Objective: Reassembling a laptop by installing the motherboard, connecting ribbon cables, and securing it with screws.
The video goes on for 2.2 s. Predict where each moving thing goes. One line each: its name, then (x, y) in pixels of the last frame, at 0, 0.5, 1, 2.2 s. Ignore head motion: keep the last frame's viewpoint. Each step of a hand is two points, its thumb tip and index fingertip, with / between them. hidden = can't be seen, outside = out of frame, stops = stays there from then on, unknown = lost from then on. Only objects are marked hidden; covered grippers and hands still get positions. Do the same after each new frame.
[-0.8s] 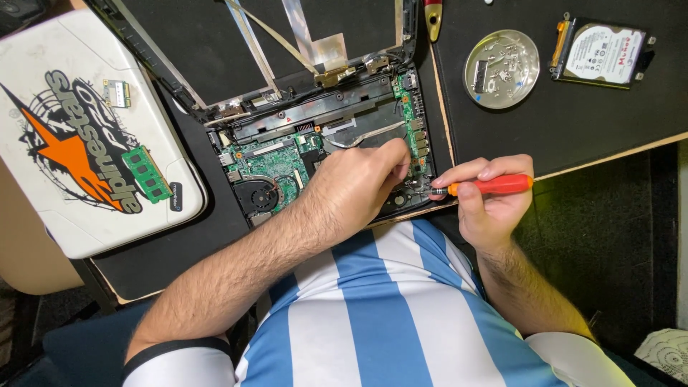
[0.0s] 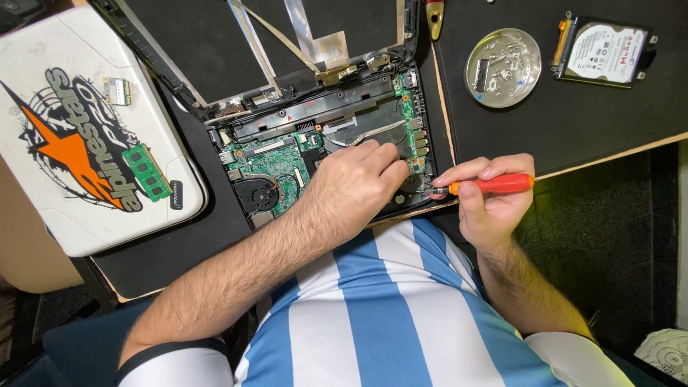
red-orange screwdriver: (486, 186) (486, 186) (484, 189) (443, 179)
right hand: (468, 180)/(488, 175) (467, 179)/(488, 174) (458, 184)/(482, 180) (406, 177)/(440, 172)

